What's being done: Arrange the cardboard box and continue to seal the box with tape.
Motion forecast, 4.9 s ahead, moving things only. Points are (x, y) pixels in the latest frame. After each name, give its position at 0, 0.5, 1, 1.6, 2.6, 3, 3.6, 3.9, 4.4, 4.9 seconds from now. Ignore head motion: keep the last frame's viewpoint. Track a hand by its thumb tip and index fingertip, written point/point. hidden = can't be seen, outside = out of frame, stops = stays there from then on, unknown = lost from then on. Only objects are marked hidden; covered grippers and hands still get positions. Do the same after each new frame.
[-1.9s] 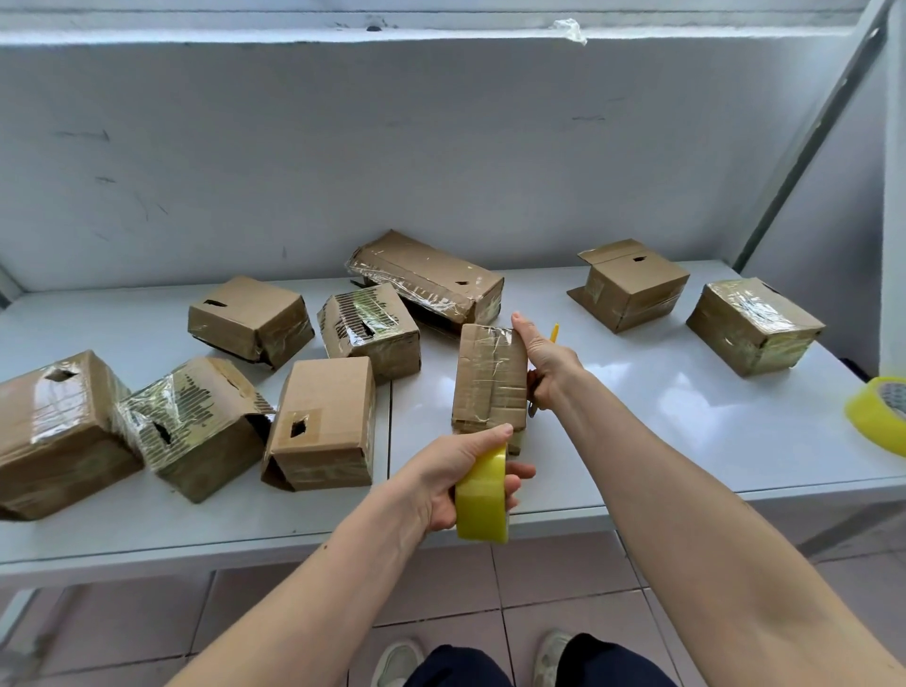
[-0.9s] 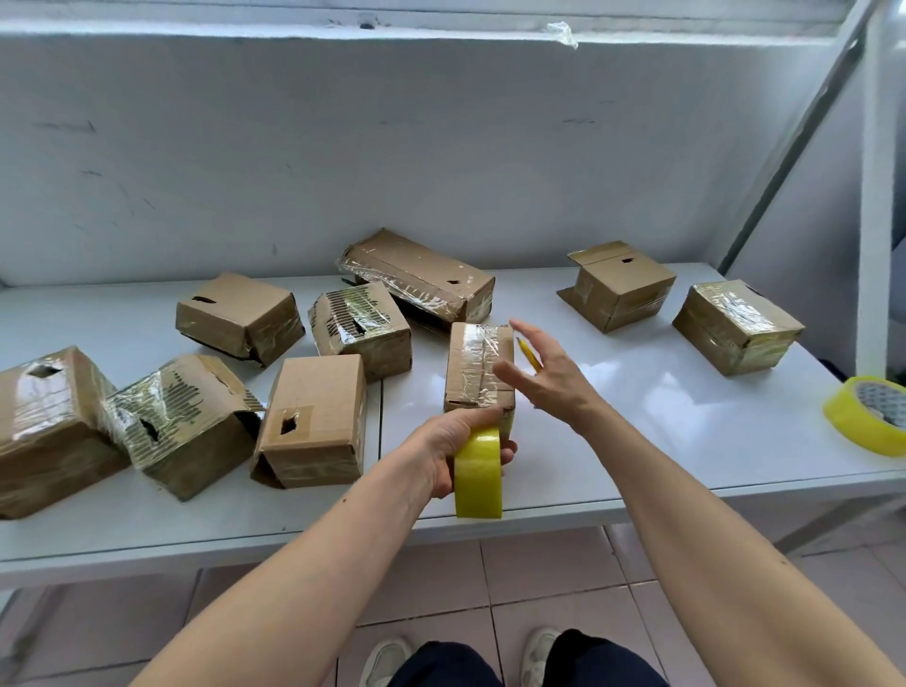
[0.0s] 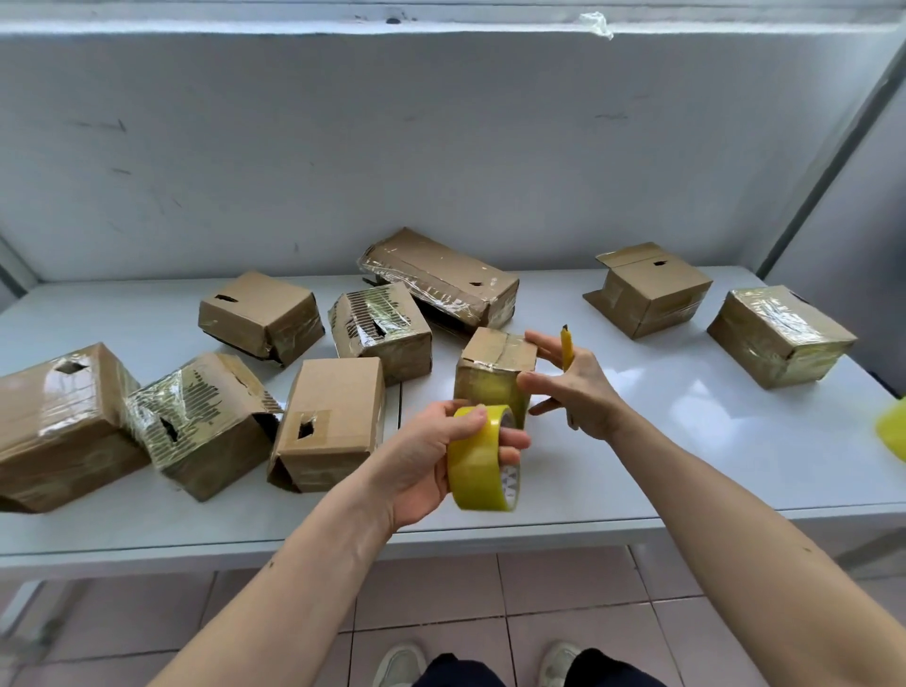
small narrow taped cardboard box: (494, 373) (498, 368) (495, 354) (494, 359) (492, 354) (504, 346) stops
yellow tape roll: (483, 458) (486, 461) (500, 441) (488, 445) (491, 434) (495, 420) stops
yellow utility knife: (569, 371) (576, 362) (550, 311) (537, 302) (508, 319) (523, 303) (533, 364) (527, 368) (543, 387) (527, 329)
left hand: (490, 412)/(502, 410) (505, 402)/(504, 416) (520, 378)/(521, 395) (512, 394)/(505, 405) (507, 370)/(481, 370) (514, 373)/(498, 354) (511, 375)/(493, 352) (510, 374)/(492, 350) (513, 375)/(497, 351) (510, 380)/(496, 358)
right hand: (517, 381)/(524, 337) (528, 327)/(520, 345) (507, 301)/(515, 333) (486, 309)/(504, 315) (474, 321)/(505, 309) (487, 299)/(522, 283) (540, 356)/(547, 365) (534, 353)/(551, 379) (559, 368)/(565, 378) (497, 339)/(513, 313)

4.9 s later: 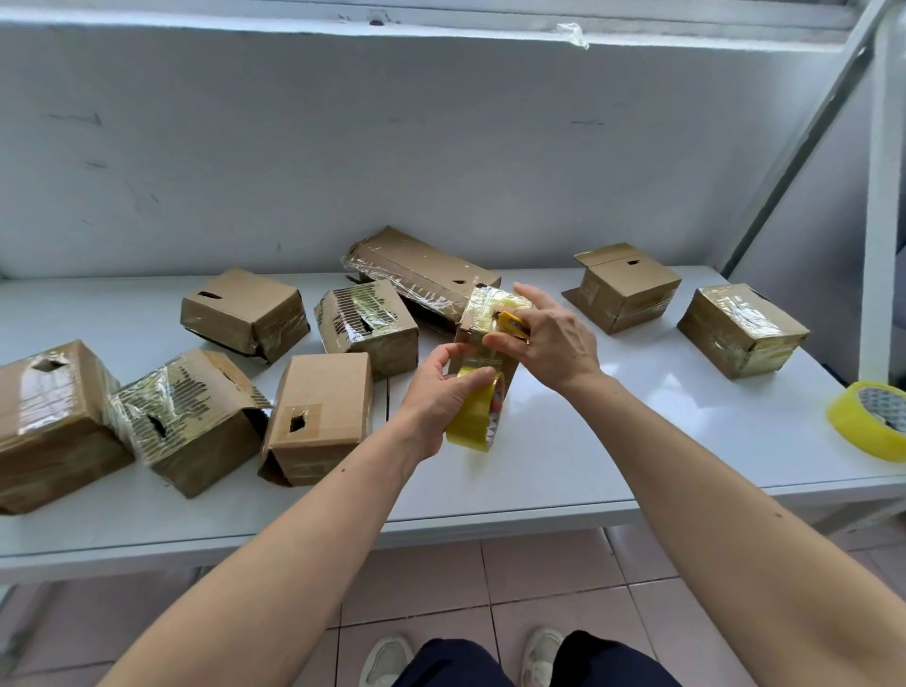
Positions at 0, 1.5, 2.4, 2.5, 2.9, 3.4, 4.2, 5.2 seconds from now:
small narrow taped cardboard box: (490, 337) (492, 342) (489, 342) (489, 341) (501, 388) (500, 402) (490, 436) (508, 404)
yellow tape roll: (477, 411) (501, 442) (594, 389) (601, 387) stops
yellow utility knife: (512, 323) (531, 392) (655, 350) (652, 359) (641, 391) stops
left hand: (496, 372)/(482, 352) (533, 409)/(491, 381) (461, 278)/(459, 272) (470, 274)/(470, 273) (455, 325)/(480, 330) (458, 342)/(477, 331) (445, 355)/(465, 366) (444, 342)/(484, 369)
right hand: (483, 334)/(498, 309) (515, 372)/(526, 393) (602, 367)/(593, 370) (552, 330)/(560, 329) (490, 303)/(495, 327) (489, 316)/(507, 330) (469, 334)/(501, 355) (513, 344)/(532, 346)

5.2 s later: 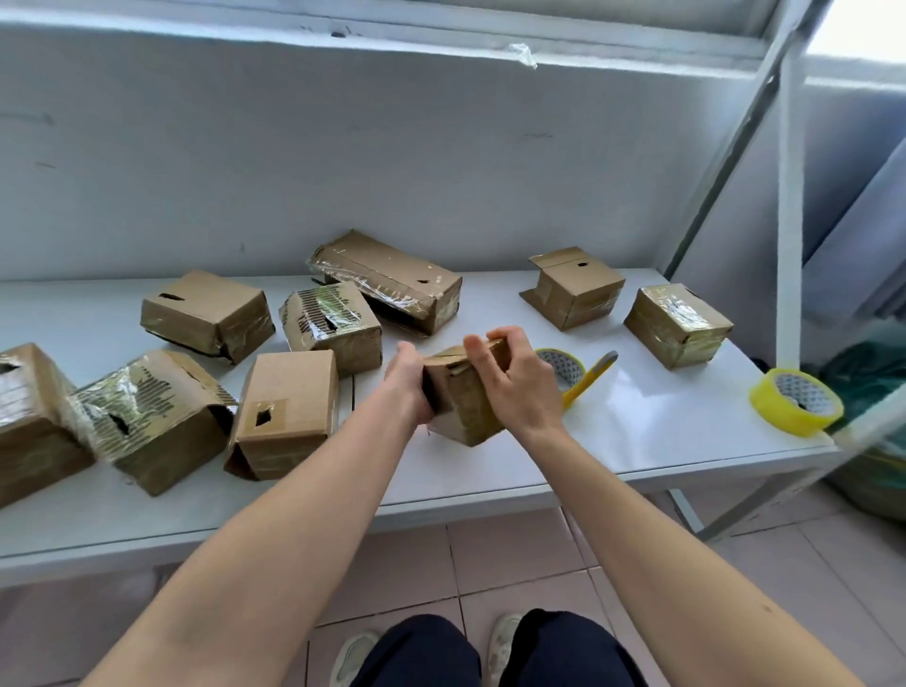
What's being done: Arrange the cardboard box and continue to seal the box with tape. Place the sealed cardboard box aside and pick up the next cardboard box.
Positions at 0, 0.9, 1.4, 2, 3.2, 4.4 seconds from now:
small narrow taped cardboard box: (466, 392) (439, 402) (444, 413) (440, 414) (547, 286) (653, 335)
left hand: (406, 337)/(444, 362) (403, 342)/(419, 349) (396, 339)/(416, 348) (396, 349)/(409, 366) (540, 236)/(475, 231) (638, 313)/(615, 298)
right hand: (468, 336)/(487, 339) (424, 324)/(457, 332) (416, 331)/(450, 345) (436, 367)/(468, 380) (587, 251)/(572, 261) (672, 334)/(678, 360)

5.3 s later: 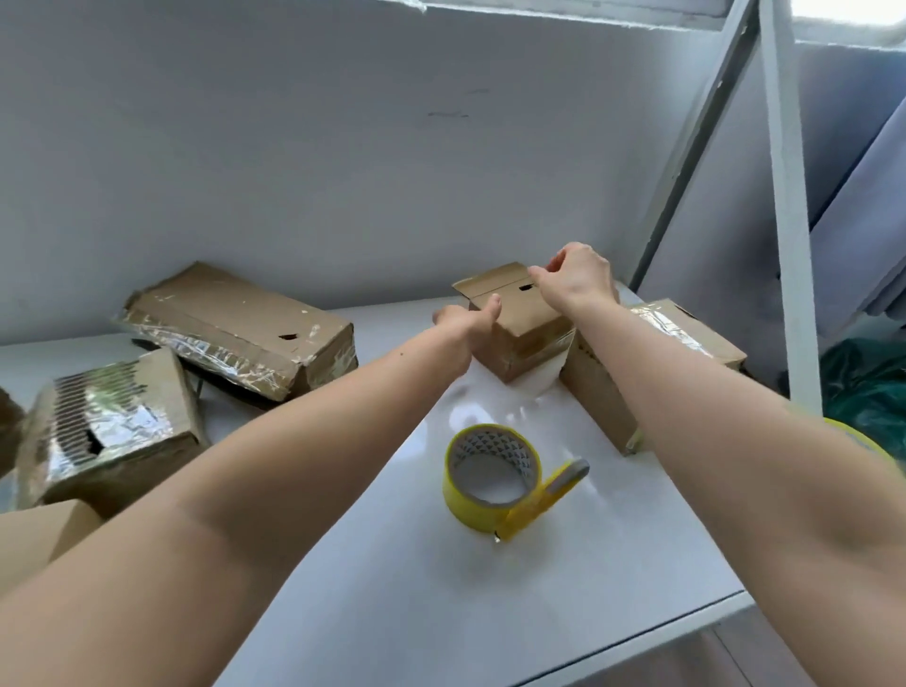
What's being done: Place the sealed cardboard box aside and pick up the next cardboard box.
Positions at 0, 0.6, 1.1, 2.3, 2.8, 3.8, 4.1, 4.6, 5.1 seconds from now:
brown cardboard box with flaps: (518, 320) (485, 280) (311, 530) (298, 616) (277, 648) (273, 663) (277, 674) outside outside
yellow tape roll: (493, 477) (493, 477) (493, 477) (493, 477) (493, 477) (493, 477) (493, 477) (477, 479) (450, 436)
yellow utility knife: (542, 499) (542, 499) (542, 499) (542, 499) (542, 499) (542, 499) (542, 499) (571, 469) (440, 469)
left hand: (505, 284)/(459, 319) (467, 260)/(433, 262) (315, 527)/(271, 510) (297, 555)/(289, 504) (267, 498)/(267, 516) (293, 513)/(248, 492) (288, 524)/(241, 492) (269, 599)/(239, 457) (244, 504)/(186, 474)
right hand: (530, 264)/(547, 271) (511, 232)/(541, 253) (342, 402)/(343, 364) (324, 470)/(386, 459) (298, 473)/(377, 456) (322, 480)/(361, 439) (343, 520)/(390, 463) (500, 513)/(481, 472) (456, 479)/(458, 443)

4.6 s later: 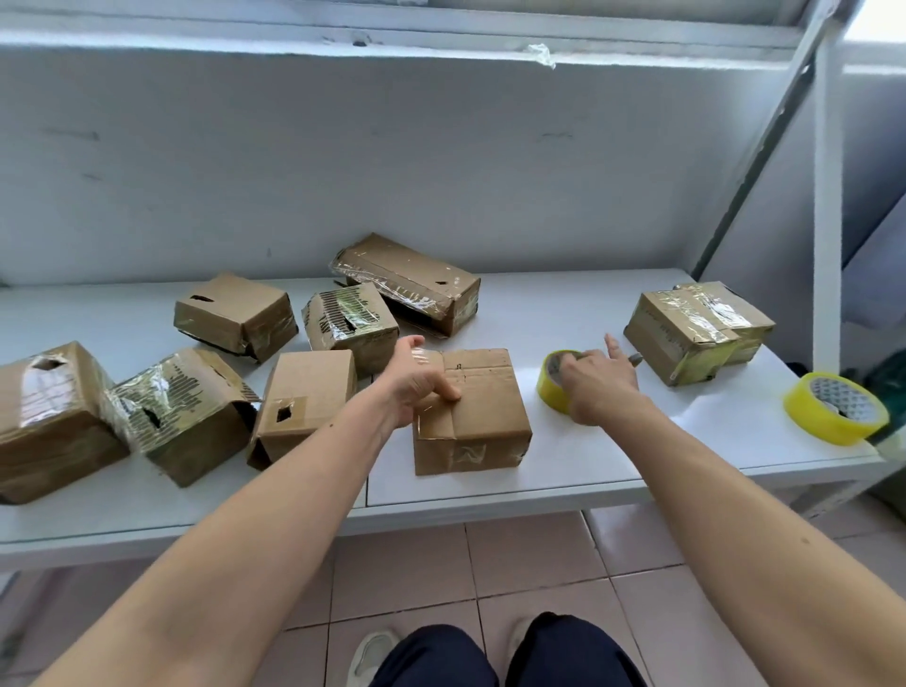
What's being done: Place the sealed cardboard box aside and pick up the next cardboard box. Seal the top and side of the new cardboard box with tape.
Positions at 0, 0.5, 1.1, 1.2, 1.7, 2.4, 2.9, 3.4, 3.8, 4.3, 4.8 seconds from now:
brown cardboard box with flaps: (471, 409) (464, 421) (464, 421) (464, 421) (464, 421) (464, 421) (464, 421) (462, 395) stops
yellow tape roll: (563, 381) (549, 349) (465, 354) (464, 363) (465, 408) (485, 510) (467, 484) (448, 483) stops
yellow utility knife: (630, 363) (550, 354) (488, 320) (484, 325) (481, 316) (483, 325) (470, 321) (514, 333) (515, 342) (502, 327) (489, 313)
left hand: (458, 402)/(431, 339) (446, 354)/(407, 343) (486, 374)/(484, 353) (482, 384)/(481, 364) (482, 389)/(446, 364) (488, 449)/(502, 472) (477, 417)/(476, 435) (476, 414)/(465, 431) (472, 413)/(464, 422) stops
right hand: (582, 389)/(570, 370) (558, 363)/(559, 346) (490, 315)/(497, 327) (489, 309)/(496, 329) (473, 308)/(487, 314) (471, 322)/(484, 326) (464, 321)/(476, 331) (490, 322)/(491, 318) (490, 331)/(495, 325) (479, 341)/(498, 328) (465, 314)/(483, 340)

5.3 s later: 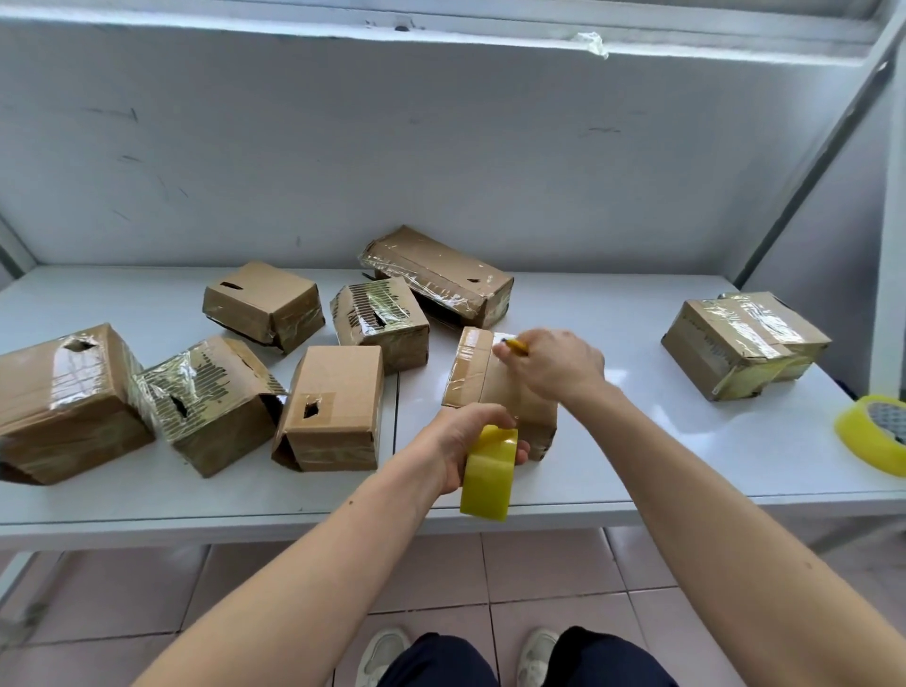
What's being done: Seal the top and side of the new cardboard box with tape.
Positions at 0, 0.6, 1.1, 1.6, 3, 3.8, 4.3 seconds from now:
yellow tape roll: (490, 472) (473, 498) (476, 490) (479, 492) (445, 489) (468, 488) (436, 450)
yellow utility knife: (517, 346) (528, 361) (589, 442) (527, 426) (510, 392) (507, 391) (589, 362)
left hand: (516, 428)/(513, 426) (496, 435)/(487, 437) (509, 468)/(494, 426) (512, 468)/(499, 422) (476, 459)/(477, 439) (504, 473)/(495, 438) (470, 411)/(433, 399)
right hand: (498, 340)/(523, 365) (509, 355)/(525, 355) (552, 437)/(556, 401) (551, 421)/(535, 417) (480, 403)/(514, 384) (470, 406)/(494, 424) (596, 371)/(595, 378)

